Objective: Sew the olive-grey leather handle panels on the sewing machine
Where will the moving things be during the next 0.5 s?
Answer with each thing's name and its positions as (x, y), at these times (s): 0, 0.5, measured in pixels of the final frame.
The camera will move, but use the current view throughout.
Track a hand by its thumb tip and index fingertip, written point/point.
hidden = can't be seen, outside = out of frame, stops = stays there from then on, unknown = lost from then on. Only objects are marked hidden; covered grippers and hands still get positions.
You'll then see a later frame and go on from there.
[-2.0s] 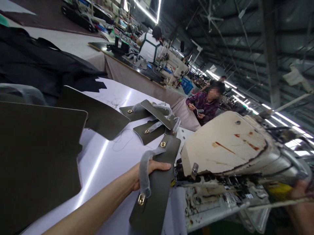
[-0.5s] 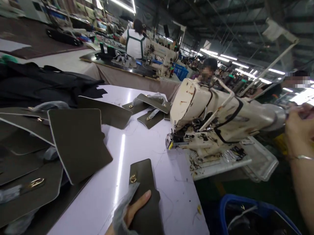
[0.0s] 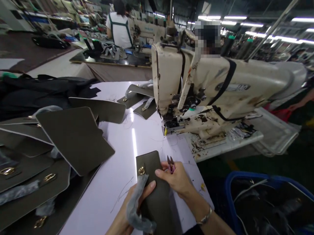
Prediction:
olive-grey leather panel with wrapped handle: (153, 193) (150, 173)
pink thread snips: (171, 165) (193, 125)
left hand: (155, 179)/(156, 173) (138, 167)/(126, 153)
right hand: (155, 172)/(154, 168) (189, 130)/(190, 115)

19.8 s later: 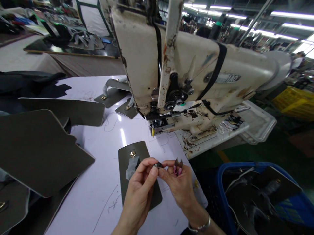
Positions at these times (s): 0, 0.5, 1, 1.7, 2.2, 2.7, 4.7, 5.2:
pink thread snips: (178, 168) (185, 163) (176, 155) (166, 147) (161, 142) stops
small metal thread bobbin: (158, 166) (158, 169) (161, 172) (149, 163) (153, 151) hidden hidden hidden
round dark metal bobbin case: (158, 166) (159, 168) (162, 172) (150, 162) (153, 151) hidden hidden hidden
left hand: (157, 167)/(154, 160) (157, 166)/(157, 163) (162, 171)/(161, 166) (150, 165)/(150, 158) (151, 153)/(145, 144) (146, 139)/(149, 137) (148, 131)/(148, 136) (150, 133)/(150, 138)
right hand: (157, 171)/(159, 170) (165, 167)/(168, 171) (157, 156)/(159, 160) (155, 155)/(151, 140) (153, 155)/(151, 148) (158, 123)/(156, 124) unknown

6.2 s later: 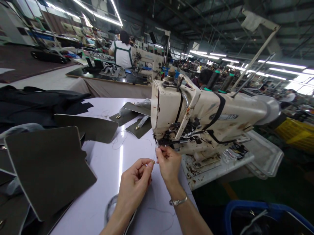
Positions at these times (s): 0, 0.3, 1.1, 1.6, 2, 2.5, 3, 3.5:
olive-grey leather panel with wrapped handle: (125, 212) (125, 212) (125, 212) (125, 212) (125, 212) (125, 212) (139, 207) (133, 207)
left hand: (154, 163)/(153, 163) (150, 161)/(149, 163) (151, 162)/(152, 164) (156, 162)/(156, 164) (158, 157)/(157, 161) (152, 154)/(150, 159) (152, 158)/(150, 164) (131, 174)/(133, 174)
right hand: (159, 148)/(158, 150) (157, 165)/(156, 166) (186, 147)/(185, 140) (165, 150)/(164, 146) (161, 168)/(155, 170) (183, 155)/(177, 140) (143, 185)/(151, 175) (148, 201)/(149, 179)

